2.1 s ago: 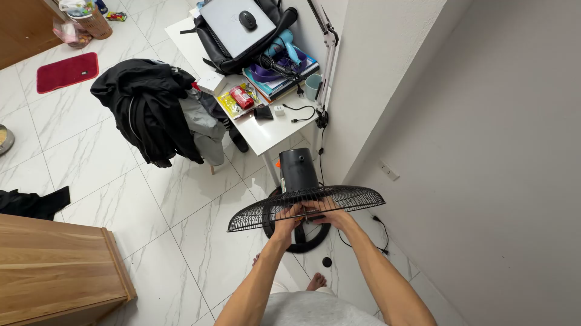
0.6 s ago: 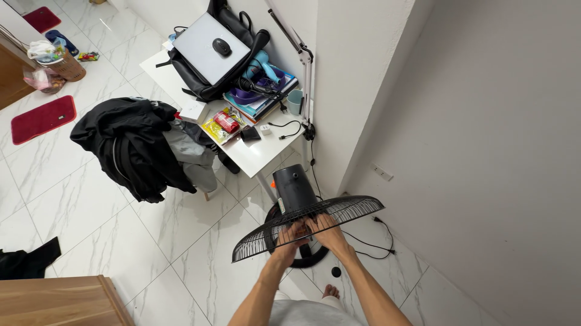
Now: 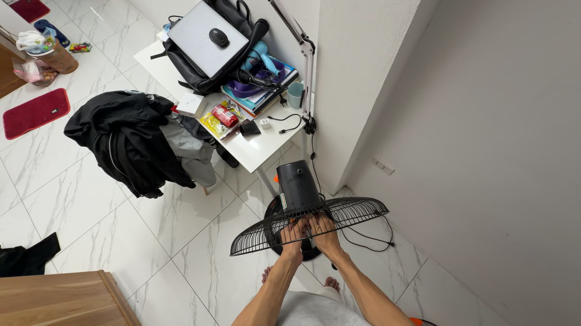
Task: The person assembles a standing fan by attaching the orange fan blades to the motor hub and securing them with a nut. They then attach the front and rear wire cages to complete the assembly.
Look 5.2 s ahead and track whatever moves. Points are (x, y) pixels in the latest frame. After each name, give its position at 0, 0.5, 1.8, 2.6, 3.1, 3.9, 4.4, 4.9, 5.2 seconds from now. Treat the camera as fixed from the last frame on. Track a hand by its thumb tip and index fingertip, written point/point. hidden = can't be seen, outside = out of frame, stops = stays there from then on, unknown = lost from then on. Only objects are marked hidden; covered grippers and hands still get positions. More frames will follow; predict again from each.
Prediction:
black rear wire fan cage: (308, 218) (307, 218) (306, 213) (290, 213) stops
left hand: (303, 219)/(306, 220) (306, 217)/(307, 219) (310, 212)/(310, 214) (338, 291)/(331, 276) outside outside outside outside outside
right hand: (311, 219)/(313, 214) (316, 217)/(310, 224) (318, 211)/(307, 217) (352, 266)/(352, 260) outside outside outside outside outside

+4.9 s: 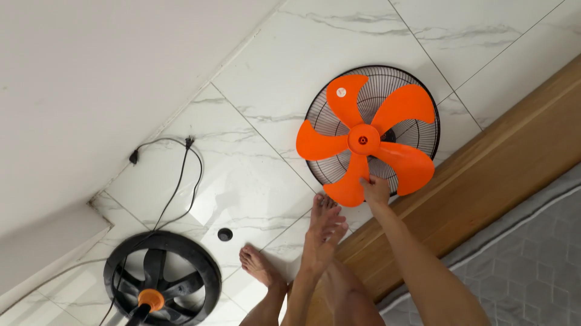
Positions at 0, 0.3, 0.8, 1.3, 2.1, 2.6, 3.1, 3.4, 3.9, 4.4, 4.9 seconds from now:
orange five-blade fan propeller: (363, 140) (370, 157) outside outside hidden outside hidden hidden hidden hidden hidden
left hand: (344, 226)/(338, 208) (342, 247)/(323, 219) outside unknown
right hand: (361, 180)/(362, 183) (377, 207)/(380, 203) outside outside unknown

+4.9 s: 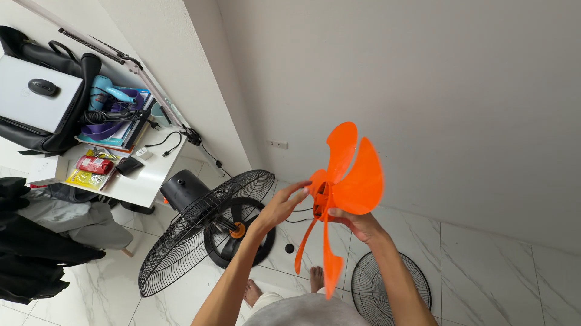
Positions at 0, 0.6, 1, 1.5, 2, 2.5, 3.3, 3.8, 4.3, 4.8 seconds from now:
orange five-blade fan propeller: (325, 201) (282, 228) (268, 235) (235, 232) (214, 232) (212, 235) (214, 231) (225, 233) (227, 229) (224, 227)
black rear wire fan cage: (205, 223) (205, 223) (205, 223) (205, 223) (205, 223) (205, 223) (205, 223) (205, 223) (205, 223) (206, 209)
left hand: (307, 193)/(309, 185) (264, 260)/(265, 230) (237, 260)/(243, 252) (200, 283)/(206, 259) (179, 275)/(184, 256) (179, 272)/(181, 255) (182, 269)/(178, 252) (175, 264)/(168, 254) (163, 258)/(138, 243) (168, 245)/(150, 225)
right hand: (330, 210)/(324, 192) (279, 236)/(292, 214) (266, 241)/(283, 222) (237, 246)/(239, 236) (218, 241)/(222, 231) (221, 240)/(227, 230) (219, 239)/(223, 231) (217, 240)/(236, 220) (218, 235)/(238, 220) (223, 230)/(226, 226)

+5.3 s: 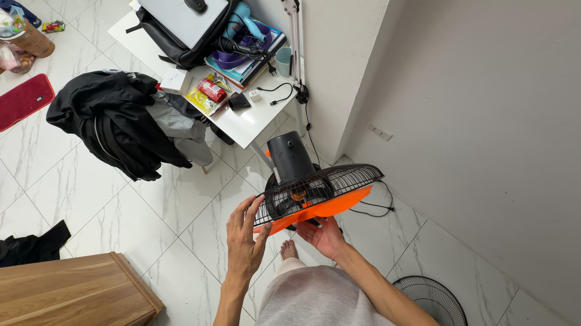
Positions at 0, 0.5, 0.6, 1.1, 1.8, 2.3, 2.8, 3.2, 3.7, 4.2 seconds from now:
left hand: (270, 222)/(262, 198) (270, 221)/(260, 198) (270, 222)/(260, 199) (270, 228)/(257, 199) (297, 240)/(290, 220) (273, 231)/(271, 220) (255, 234)/(245, 226) (263, 233)/(265, 227) (267, 236)/(269, 229) (268, 249)/(256, 233)
right hand: (323, 206)/(305, 212) (310, 211)/(312, 205) (314, 208)/(313, 205) (301, 220)/(322, 203) (323, 205)/(307, 204) (321, 204)/(308, 204) (297, 215)/(314, 199) (291, 220)/(314, 203) (293, 220)/(314, 200) (295, 223)/(312, 202)

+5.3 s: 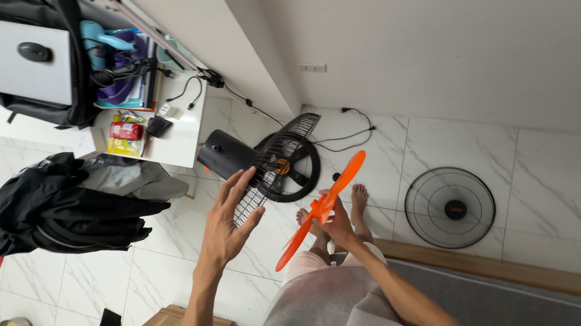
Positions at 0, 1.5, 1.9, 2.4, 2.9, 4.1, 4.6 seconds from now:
orange five-blade fan propeller: (322, 207) (310, 196) (313, 196) (366, 186) (382, 186) (291, 197) (286, 198)
right hand: (311, 221)/(318, 195) (330, 197)/(314, 186) (333, 189)/(314, 185) (344, 194)/(374, 171) (355, 195)/(384, 167) (287, 209)/(301, 185) (285, 210)/(301, 188)

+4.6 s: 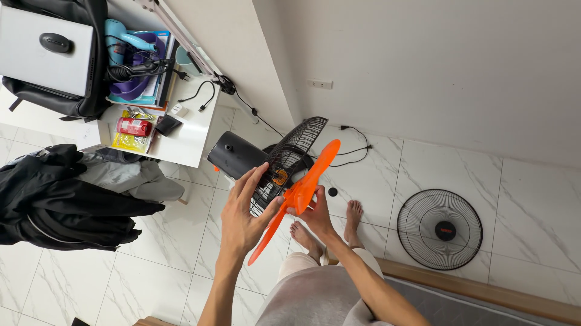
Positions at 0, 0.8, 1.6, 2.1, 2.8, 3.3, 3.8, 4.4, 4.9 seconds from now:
orange five-blade fan propeller: (297, 197) (288, 192) (282, 186) (278, 183) (279, 182) (277, 181) (282, 182) stops
black rear wire fan cage: (280, 175) (271, 179) (265, 180) (262, 180) (260, 180) (260, 180) (258, 182) (257, 184) (253, 187)
left hand: (282, 199)/(266, 165) (280, 202)/(263, 168) (276, 211)/(262, 171) (270, 210)/(258, 171) (266, 207)/(252, 170) (264, 211)/(252, 173) (267, 207)/(254, 176) (265, 206)/(252, 177) (265, 205)/(254, 169)
right hand: (289, 211)/(306, 190) (284, 206)/(299, 189) (278, 207)/(294, 191) (281, 198)/(291, 183) (299, 184)/(296, 183) (304, 198)/(308, 187) (316, 172)/(309, 165) (308, 176)/(291, 183) (293, 186)/(285, 192)

